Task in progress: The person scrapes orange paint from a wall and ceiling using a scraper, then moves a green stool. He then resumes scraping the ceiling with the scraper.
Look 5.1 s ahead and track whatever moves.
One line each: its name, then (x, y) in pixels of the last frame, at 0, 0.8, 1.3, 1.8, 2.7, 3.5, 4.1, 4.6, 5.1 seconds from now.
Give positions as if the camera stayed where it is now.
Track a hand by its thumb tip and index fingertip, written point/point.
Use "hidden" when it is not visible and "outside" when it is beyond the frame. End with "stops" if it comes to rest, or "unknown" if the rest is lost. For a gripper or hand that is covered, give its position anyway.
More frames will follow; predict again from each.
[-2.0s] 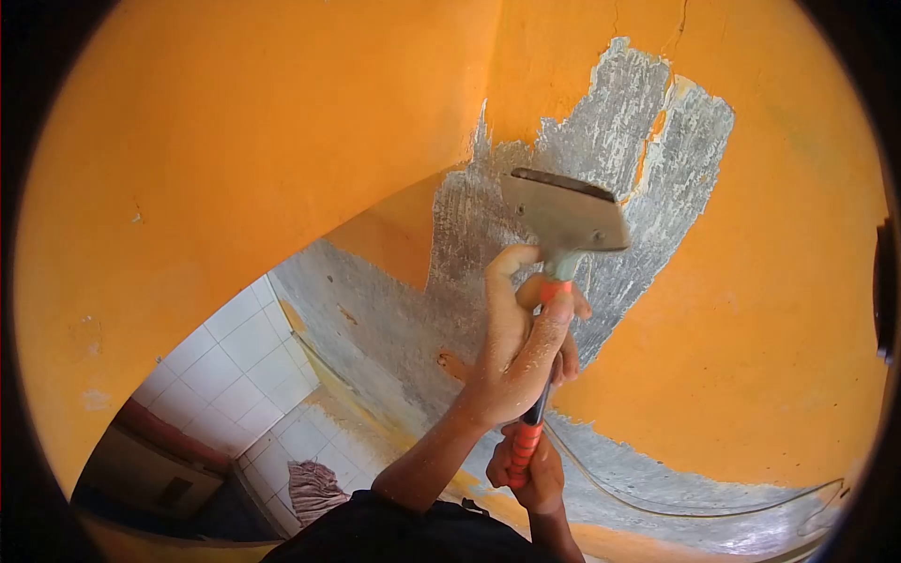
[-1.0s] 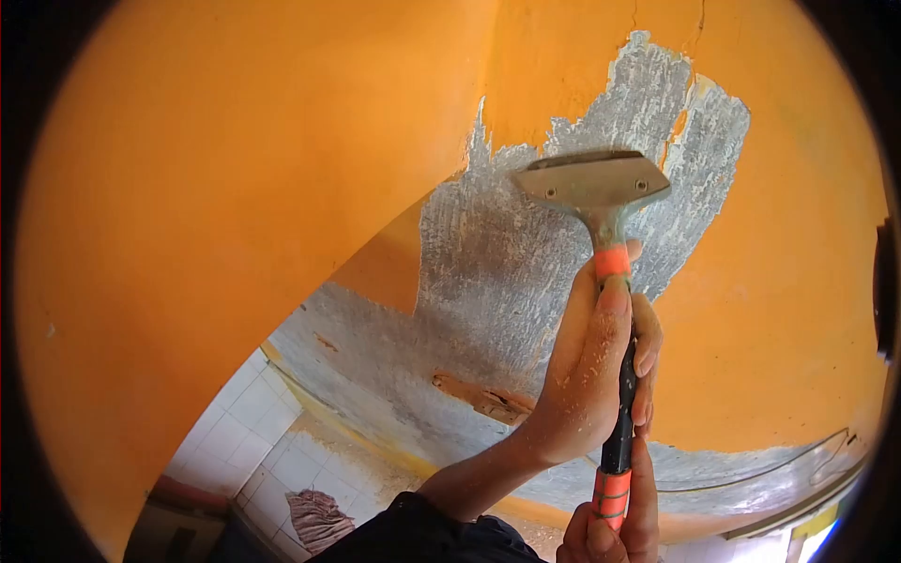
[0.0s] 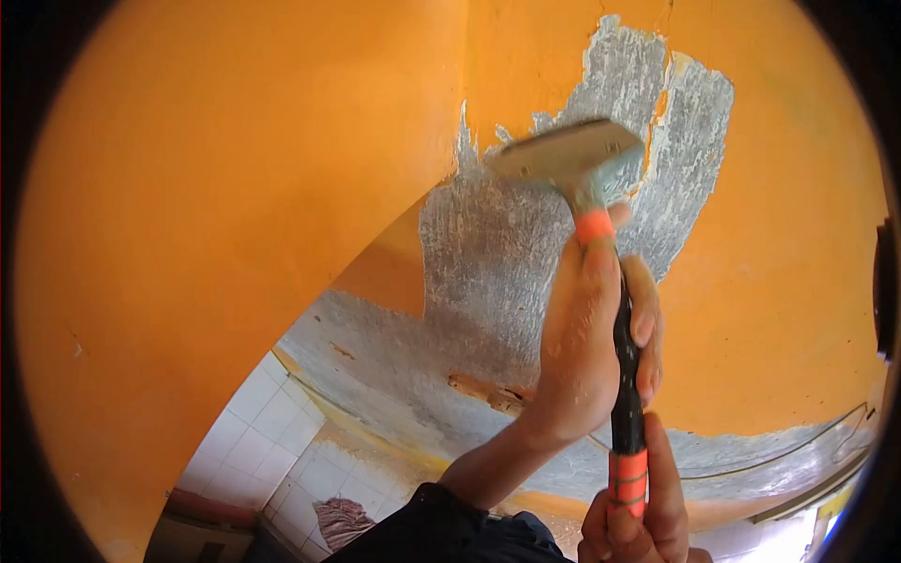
metal scraper with black and orange handle: (594, 227) (576, 223) (565, 233) (556, 220) (551, 206) (550, 212) (549, 260) (560, 259) (558, 243)
left hand: (591, 247)/(634, 213) (572, 232)/(620, 207) (550, 226)/(600, 198) (551, 225)/(600, 199) (537, 223)/(592, 187) (542, 235)/(588, 203) (513, 213)/(574, 243) (519, 200)/(584, 235) (508, 185)/(582, 217)
right hand: (630, 506)/(641, 408) (621, 516)/(632, 414) (619, 529)/(628, 429) unknown

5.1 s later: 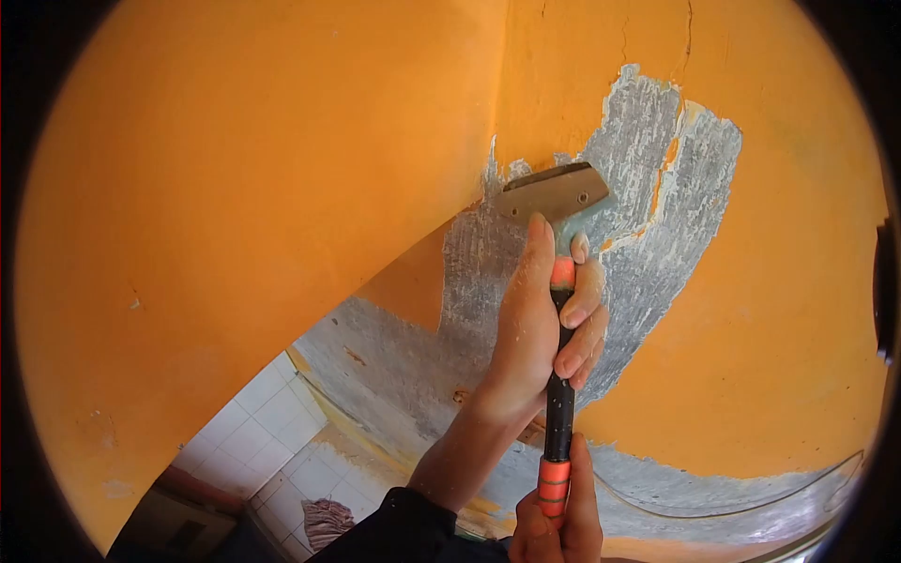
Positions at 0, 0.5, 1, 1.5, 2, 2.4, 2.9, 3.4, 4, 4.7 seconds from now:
metal scraper with black and orange handle: (563, 273) (563, 264) (562, 263) (565, 275) (587, 286) (614, 258) (621, 261) (625, 253) (603, 228) (589, 277)
left hand: (524, 217)/(587, 251) (524, 207)/(587, 251) (523, 205)/(574, 284) (535, 225)/(591, 262) (552, 232)/(609, 270) (579, 222)/(639, 256) (589, 219)/(643, 267) (576, 211)/(638, 300) (552, 184)/(619, 249) (560, 231)/(600, 264)
right hand: (540, 510)/(582, 437) (545, 507)/(585, 435) (538, 519)/(583, 439) (546, 508)/(584, 435) (565, 504)/(597, 430) (605, 534)/(640, 445) (628, 531)/(655, 443) (642, 527)/(665, 433) (619, 514)/(654, 420) (560, 492)/(609, 426)

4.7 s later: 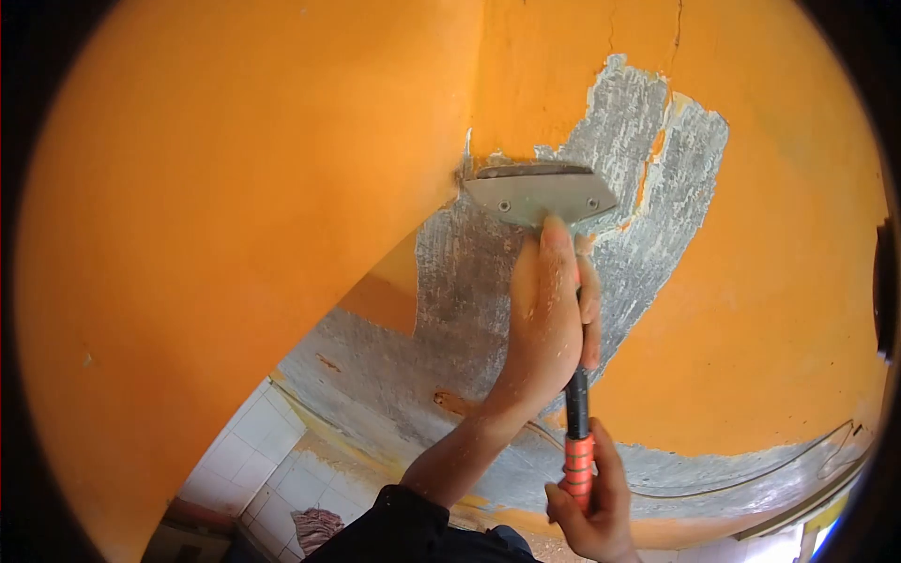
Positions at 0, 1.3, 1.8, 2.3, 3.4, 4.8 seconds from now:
metal scraper with black and orange handle: (576, 274) (585, 245) (583, 234) (581, 235) (557, 202) (527, 191)
left hand: (547, 230)/(588, 261) (573, 264)/(629, 258) (566, 245)/(623, 273) (564, 246)/(618, 271) (545, 221)/(604, 238) (486, 148)/(564, 166)
right hand: (559, 491)/(602, 422) (600, 489)/(612, 418) (577, 503)/(596, 425) (587, 513)/(611, 427) (580, 507)/(601, 414) (560, 529)/(594, 430)

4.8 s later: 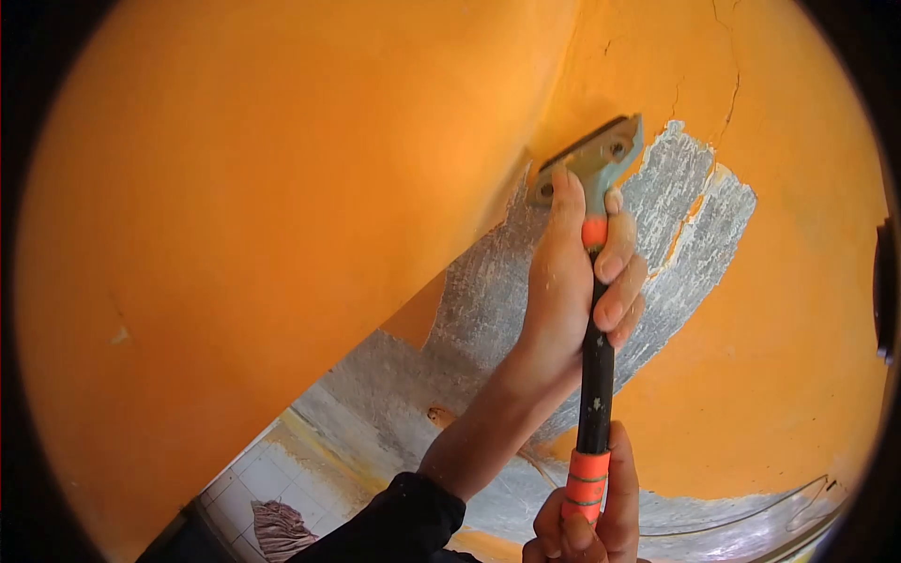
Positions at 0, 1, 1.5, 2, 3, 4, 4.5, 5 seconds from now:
metal scraper with black and orange handle: (594, 232) (571, 238) (556, 307) (567, 294) (560, 302) (558, 283) (565, 274) (574, 270)
left hand: (560, 184)/(626, 216) (534, 188)/(600, 221) (537, 239)/(583, 292) (543, 219)/(591, 280) (527, 228)/(581, 287) (530, 207)/(582, 266) (540, 193)/(592, 253) (541, 189)/(601, 249)
right hand: (579, 544)/(609, 456) (556, 519)/(586, 433) (486, 489)/(522, 437) (515, 491)/(546, 437) (507, 501)/(541, 443) (503, 491)/(535, 433) (504, 488)/(538, 425) (521, 490)/(555, 429)

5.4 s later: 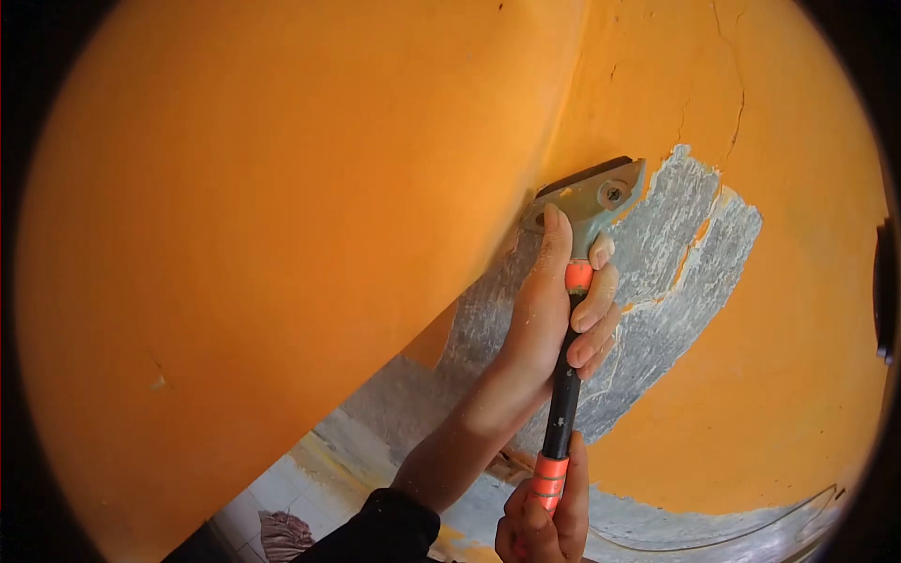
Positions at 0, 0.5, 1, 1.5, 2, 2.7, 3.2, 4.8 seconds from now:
metal scraper with black and orange handle: (579, 277) (570, 298) (586, 300) (600, 465) (539, 509) (538, 510) (534, 513) (502, 498)
left hand: (541, 219)/(599, 278) (538, 239)/(592, 291) (556, 246)/(608, 304) (609, 431)/(615, 462) (550, 490)/(549, 510) (545, 487)/(548, 509) (546, 487)/(549, 509) (517, 481)/(514, 503)
right hand: (534, 507)/(563, 445) (530, 511)/(559, 451) (539, 512)/(574, 453) (542, 541)/(542, 518) (506, 550)/(487, 559) (497, 551)/(485, 560) (504, 554)/(495, 558) (476, 552)/(470, 560)

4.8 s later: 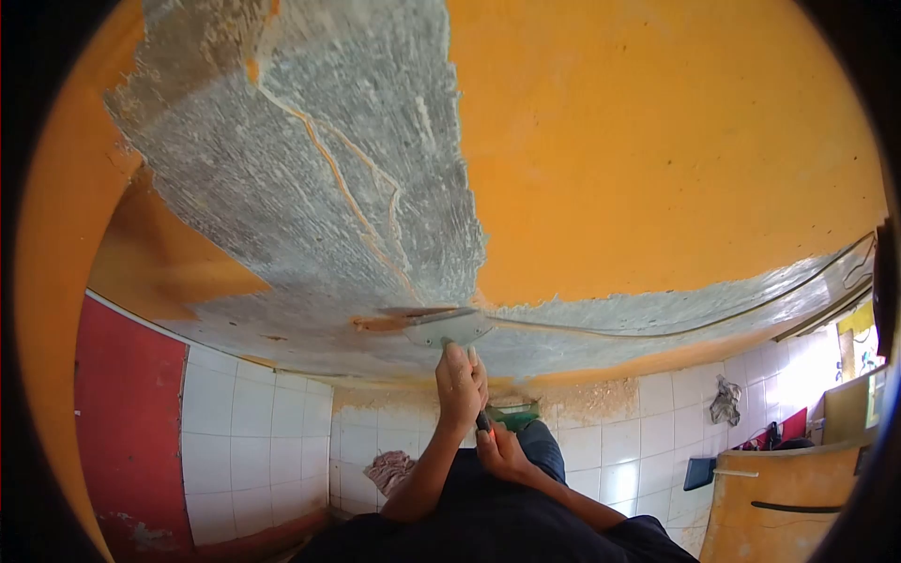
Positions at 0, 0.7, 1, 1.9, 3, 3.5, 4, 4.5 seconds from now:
left hand: (450, 345)/(471, 367) (443, 344)/(468, 364) (447, 344)/(468, 368) (447, 342)/(472, 364) (448, 340)/(468, 364) (451, 334)/(470, 359) (429, 340)/(468, 362) (428, 336)/(468, 361)
right hand: (480, 432)/(484, 440) (476, 431)/(478, 440) (478, 432)/(480, 442) (477, 436)/(478, 446) (478, 437)/(474, 454) (480, 434)/(481, 459) stops

